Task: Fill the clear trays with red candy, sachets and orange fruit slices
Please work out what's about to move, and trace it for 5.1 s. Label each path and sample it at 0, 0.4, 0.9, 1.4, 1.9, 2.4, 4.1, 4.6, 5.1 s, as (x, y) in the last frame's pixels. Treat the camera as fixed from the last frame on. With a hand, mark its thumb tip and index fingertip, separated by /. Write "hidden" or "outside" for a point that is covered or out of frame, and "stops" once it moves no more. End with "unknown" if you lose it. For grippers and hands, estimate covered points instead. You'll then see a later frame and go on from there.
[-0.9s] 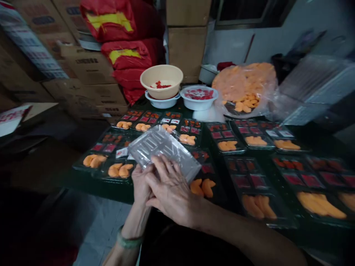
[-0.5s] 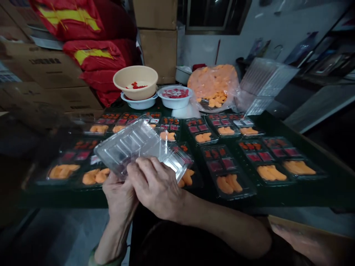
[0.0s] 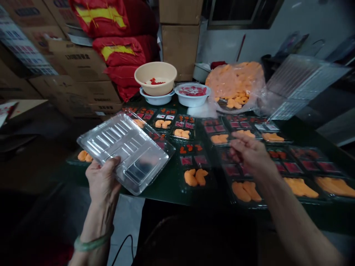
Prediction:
stack of clear plastic lids: (123, 151) (130, 152) (135, 150) (144, 148) (145, 147) (156, 155) (124, 148) (133, 148) (160, 148)
single clear plastic lid: (229, 161) (194, 166) (194, 165) (202, 165) (203, 165) (206, 166) (282, 157) stops
filled tray of candy, sachets and orange slices: (195, 167) (195, 167) (195, 167) (195, 167) (203, 167) (206, 169) (283, 158) stops
filled tray of candy, sachets and orange slices: (184, 128) (184, 128) (184, 128) (184, 128) (184, 128) (184, 128) (184, 128) (183, 127) (193, 145)
left hand: (122, 157)/(114, 157) (125, 156)/(120, 152) (129, 153)/(124, 150) (139, 150)/(133, 148) (140, 148)/(135, 145) (150, 153)/(146, 151) (125, 153)/(117, 148) (123, 146)/(119, 147) (154, 144)/(152, 144)
right hand: (231, 141)/(233, 133) (209, 160)/(211, 150) (174, 169)/(183, 151) (184, 166)/(195, 150) (192, 168)/(198, 147) (189, 171)/(197, 149) (184, 150)/(183, 145) (184, 141)/(185, 140) (199, 156)/(197, 149)

